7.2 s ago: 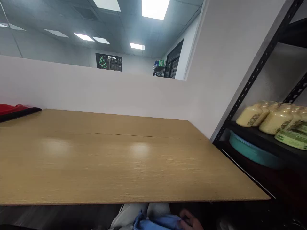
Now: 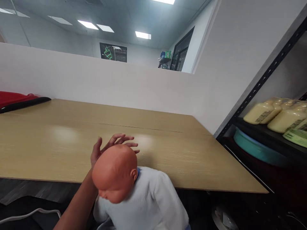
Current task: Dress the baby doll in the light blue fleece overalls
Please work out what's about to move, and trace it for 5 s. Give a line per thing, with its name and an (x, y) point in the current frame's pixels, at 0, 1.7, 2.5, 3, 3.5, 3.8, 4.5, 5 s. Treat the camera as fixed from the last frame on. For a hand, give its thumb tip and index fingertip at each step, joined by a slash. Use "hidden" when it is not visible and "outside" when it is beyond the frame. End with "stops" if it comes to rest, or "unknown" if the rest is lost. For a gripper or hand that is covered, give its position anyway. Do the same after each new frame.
baby doll in white outfit: (141, 198) (144, 145) (144, 142) (144, 136) stops
light blue fleece overalls: hidden hidden (152, 194) (152, 194) (150, 201) (161, 210) (156, 203) (155, 206)
left hand: (99, 137)/(118, 139) (145, 117)/(145, 122) (147, 147)/(147, 137) (145, 147)/(145, 137) (139, 216)/(146, 221) (140, 217)/(145, 200) (155, 194)/(160, 195) (151, 202)/(151, 181)

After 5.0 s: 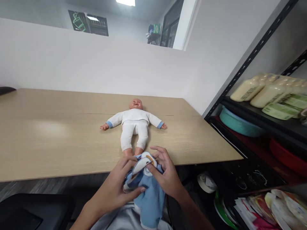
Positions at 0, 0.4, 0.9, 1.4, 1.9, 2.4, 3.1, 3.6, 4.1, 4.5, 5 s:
light blue fleece overalls: (146, 187) (140, 191) (127, 183) (134, 189) (129, 176) (133, 174) (133, 164) (131, 166) (131, 161) (133, 153) (130, 151)
left hand: (143, 183)/(142, 165) (130, 172)/(137, 169) (131, 163)/(135, 153) (127, 172)/(131, 169) (117, 167)/(129, 160) (123, 180)/(137, 168) (126, 157)/(128, 154) (120, 165)/(123, 155) (121, 156)/(123, 145) (120, 150)/(122, 146) (118, 148)/(122, 141)
right hand: (148, 165)/(150, 148) (143, 190)/(140, 171) (135, 190)/(129, 163) (133, 177)/(129, 165) (135, 161)/(128, 157) (133, 161)/(132, 159) (136, 159)/(138, 149) (136, 164)/(133, 152) (134, 160)/(130, 146) (135, 154)/(132, 144) (130, 151)/(128, 143)

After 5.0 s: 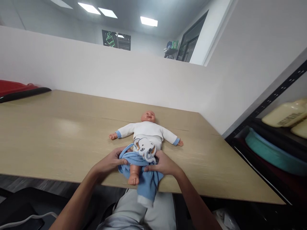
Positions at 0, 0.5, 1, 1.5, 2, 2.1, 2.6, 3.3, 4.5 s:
light blue fleece overalls: (143, 168) (139, 179) (149, 179) (146, 165) (144, 158) (144, 158) (143, 154) (145, 158) (145, 160)
left hand: (130, 163)/(134, 154) (117, 138)/(121, 139) (150, 184)/(157, 170) (151, 154)/(155, 151) (147, 146)/(150, 142) (144, 153)/(147, 149) (145, 145)/(147, 145) (145, 162)/(145, 158) (142, 161)/(144, 158)
right hand: (143, 170)/(141, 158) (146, 180)/(147, 173) (157, 184)/(156, 168) (152, 160)/(152, 150) (152, 155)/(146, 152) (153, 150)/(147, 148) (151, 151)/(146, 149) (151, 163)/(147, 154) (153, 170)/(145, 156)

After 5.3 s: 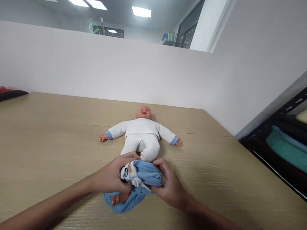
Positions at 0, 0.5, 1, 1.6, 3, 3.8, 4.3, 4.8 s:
light blue fleece overalls: (138, 181) (140, 181) (140, 179) (141, 177) (139, 172) (144, 173) (144, 163) (144, 161)
left hand: (126, 187)/(140, 176) (129, 188)/(142, 169) (144, 186)/(139, 169) unknown
right hand: (148, 188)/(149, 171) (147, 186)/(153, 176) (151, 186)/(156, 177) (146, 183)/(155, 173) (154, 173)/(151, 165) (160, 151)/(158, 151) (158, 142)/(157, 143) (155, 140)/(157, 140)

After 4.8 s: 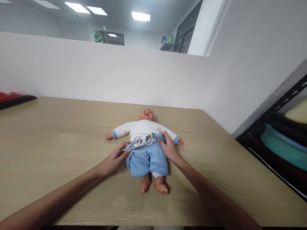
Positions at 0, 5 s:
right hand: (156, 138)/(158, 138) (165, 142)/(162, 139)

